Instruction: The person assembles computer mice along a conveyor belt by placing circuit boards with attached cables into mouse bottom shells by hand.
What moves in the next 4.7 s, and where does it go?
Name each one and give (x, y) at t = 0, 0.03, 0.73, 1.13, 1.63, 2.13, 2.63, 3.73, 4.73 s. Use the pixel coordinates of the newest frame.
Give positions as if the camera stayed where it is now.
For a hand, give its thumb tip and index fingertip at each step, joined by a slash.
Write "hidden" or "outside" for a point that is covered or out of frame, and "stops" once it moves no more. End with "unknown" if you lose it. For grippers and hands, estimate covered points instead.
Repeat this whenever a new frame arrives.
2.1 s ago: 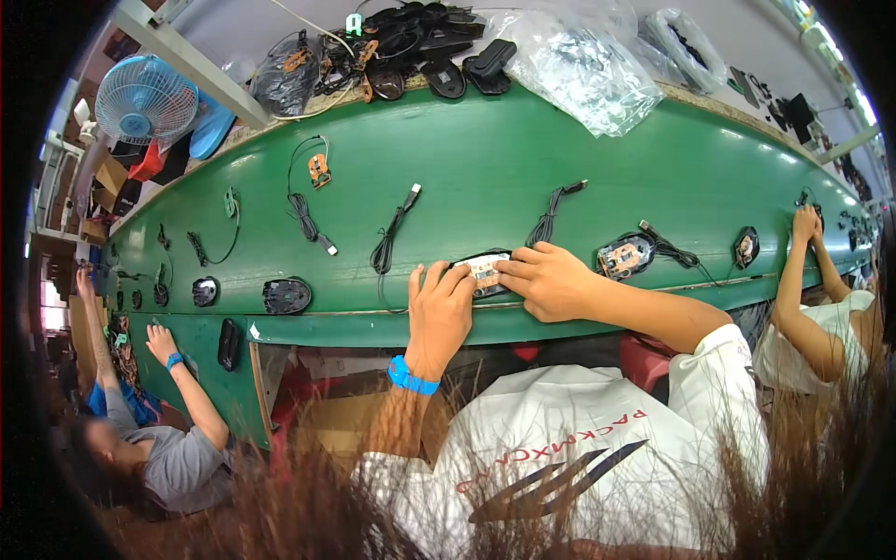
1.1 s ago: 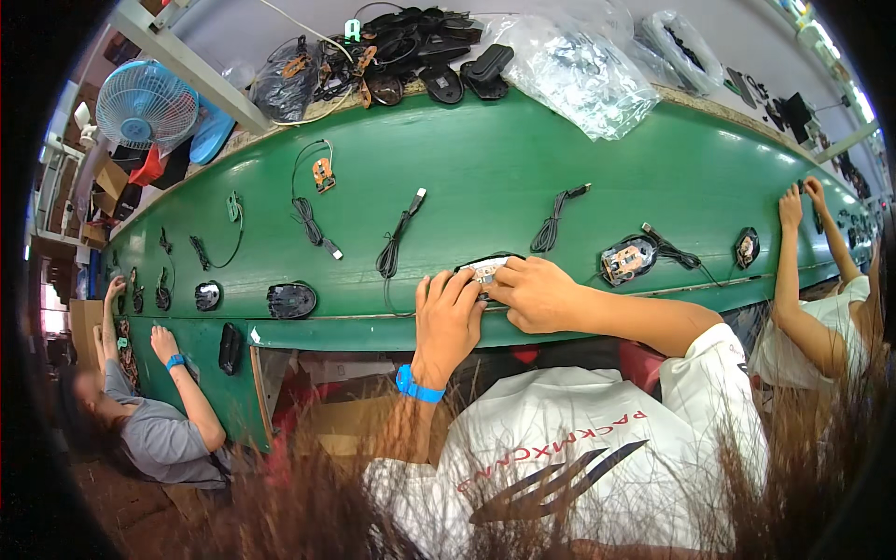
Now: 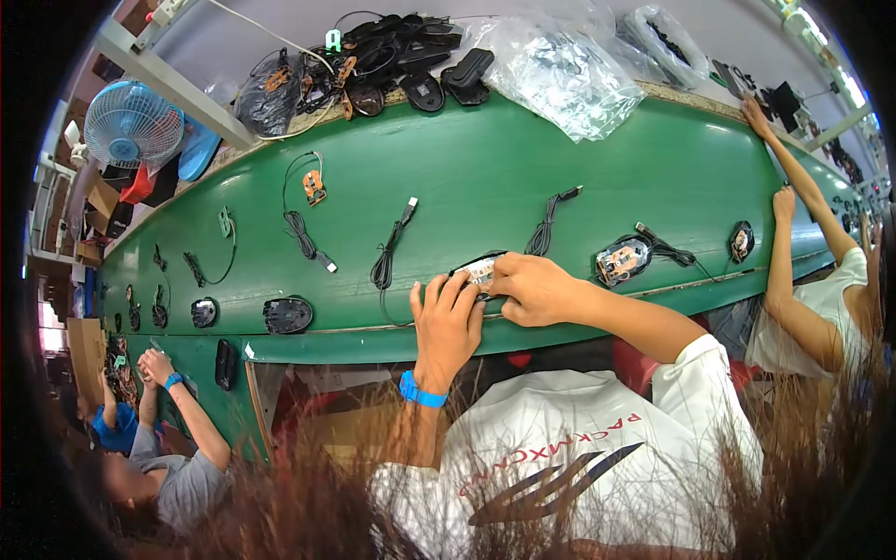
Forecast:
left hand: (477, 305)/(475, 287) (477, 304)/(475, 287) (478, 305)/(478, 288) (479, 302)/(480, 285) (481, 305)/(483, 282) (480, 304)/(485, 281) (481, 303)/(486, 282) (419, 325)/(409, 305) (335, 327)/(329, 317)
right hand: (508, 308)/(490, 291) (507, 308)/(489, 292) (507, 315)/(491, 295) (542, 271)/(528, 253) (527, 283)/(513, 270) (521, 283)/(508, 273) (548, 282)/(532, 268) (578, 182)/(564, 170) (578, 128)/(573, 113)

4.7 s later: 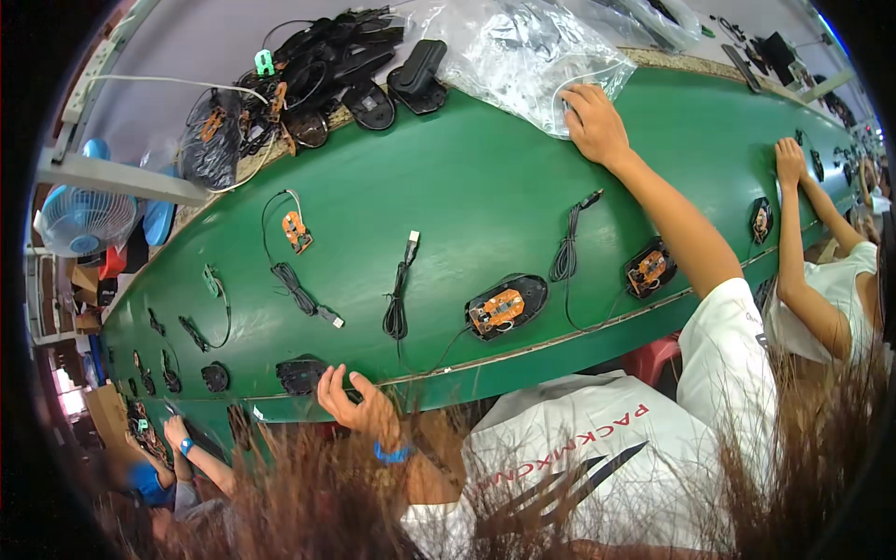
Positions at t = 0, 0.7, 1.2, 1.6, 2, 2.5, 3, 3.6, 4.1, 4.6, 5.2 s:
left hand: (349, 377)/(340, 368) (484, 322)/(484, 304) (476, 323)/(472, 311) (476, 322)/(473, 311) (467, 323)/(464, 314) (469, 322)/(463, 312) (460, 336)/(454, 319) (459, 336)/(455, 316) (471, 333)/(466, 317) stops
right hand: (569, 111)/(561, 94) (561, 109)/(556, 92) (551, 110)/(547, 95) (542, 112)/(542, 100) (547, 113)/(543, 98) (549, 112)/(546, 98) (552, 111)/(548, 97) stops

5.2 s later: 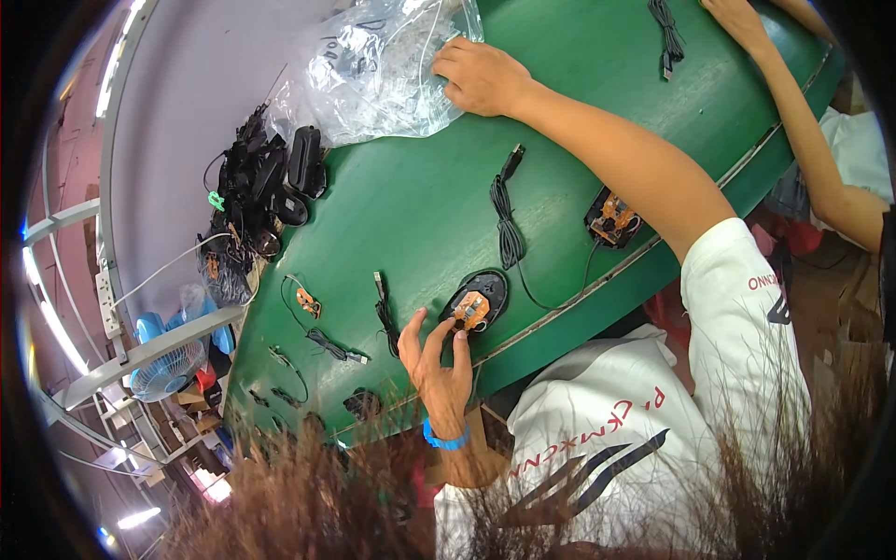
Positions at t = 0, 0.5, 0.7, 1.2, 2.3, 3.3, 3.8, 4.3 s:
black mouse bottom shell: (363, 403) (363, 403) (363, 403) (363, 403) (379, 390) (367, 411) (362, 408) (356, 418)
left hand: (458, 334)/(449, 322) (459, 356)/(452, 348) (475, 366)/(467, 360) (467, 391)/(458, 387) (411, 363)/(368, 362) (413, 370)/(351, 371) (413, 376)/(391, 370) (406, 380)/(379, 374)
right hand: (452, 83)/(440, 71) (453, 74)/(445, 57) (464, 67)/(465, 56) (476, 63)/(471, 49) (536, 100)/(533, 95) (401, 360)/(380, 361) (406, 363)/(395, 366) (409, 343)/(400, 341)

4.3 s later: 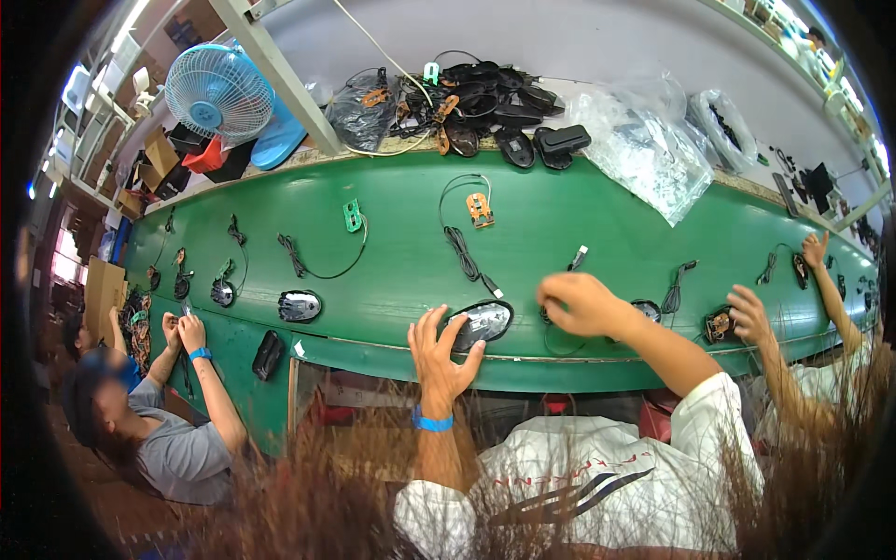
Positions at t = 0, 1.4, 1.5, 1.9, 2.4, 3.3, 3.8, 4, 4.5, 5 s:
black mouse bottom shell: (479, 323) (520, 330) stops
orange circuit board with cable: (480, 210) (512, 228) (518, 223) (535, 223) (537, 222) (543, 219) (522, 253) (516, 259) (504, 297) (519, 314)
left hand: (477, 343)/(463, 317) (453, 314)/(438, 288) (461, 290)/(444, 260) (464, 257)/(449, 224) (402, 286)/(404, 270) (388, 293)/(390, 281) (504, 290)/(506, 280) (481, 305)/(478, 295) (463, 348)/(461, 342) (466, 347)/(467, 342)
right hand: (550, 309)/(545, 302) (513, 229)/(508, 220) (515, 230)/(511, 220) (534, 227)/(532, 206) (541, 237)/(536, 214) (544, 231)/(538, 204) (529, 266)/(517, 234) (524, 276)/(508, 242) (513, 312)/(499, 284) (528, 329)/(514, 302)

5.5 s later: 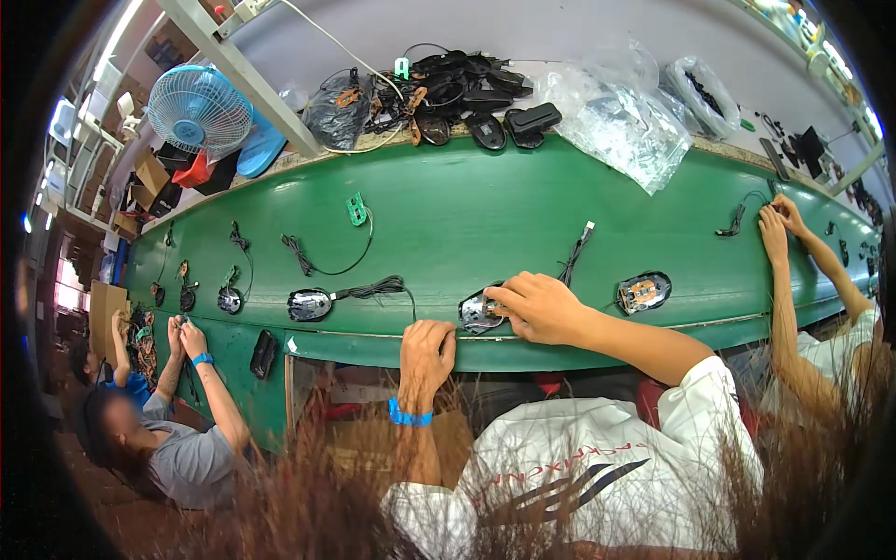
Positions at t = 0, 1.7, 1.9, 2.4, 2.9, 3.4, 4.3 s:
black mouse bottom shell: (483, 311) (495, 309) (496, 309) (498, 308) (497, 308) (495, 308) (503, 309)
orange circuit board with cable: (491, 304) (500, 300) (501, 300) (501, 299) (499, 309) (500, 313) (506, 315)
left hand: (450, 334)/(450, 329) (484, 341)/(487, 320) (489, 344)/(492, 320) (498, 347)/(494, 324) (505, 349)/(498, 327) (504, 351)/(501, 329) (498, 354)/(496, 335)
right hand: (508, 319)/(490, 294) (516, 310)/(497, 286) (521, 311)/(501, 287) (525, 311)/(511, 295) (525, 320)/(507, 314) (527, 323)/(507, 320) (536, 329)/(509, 318)

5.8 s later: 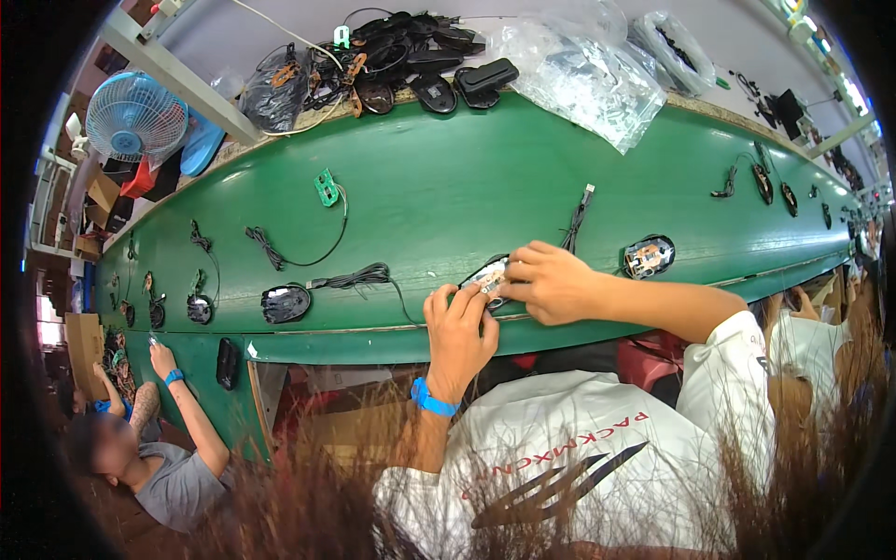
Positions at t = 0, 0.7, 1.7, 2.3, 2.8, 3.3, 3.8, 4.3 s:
black mouse bottom shell: (489, 283) (505, 275) hidden (507, 244) (521, 252) (534, 247) stops
orange circuit board with cable: (489, 280) (503, 277) hidden hidden (512, 254) (526, 250) stops
left hand: (483, 310)/(486, 296) (499, 309)/(497, 286) (505, 271)/(504, 255) (505, 278)/(504, 261) (506, 281)/(511, 263) (505, 280)/(502, 254) (395, 282)/(381, 259) (411, 286)/(394, 259)
right hand: (526, 302)/(503, 289) (522, 306)/(496, 288) (506, 296)/(495, 280) (508, 283)/(504, 267) (572, 216)/(564, 205) (616, 96)/(612, 90) (652, 112)/(647, 107) (608, 116)/(606, 104)

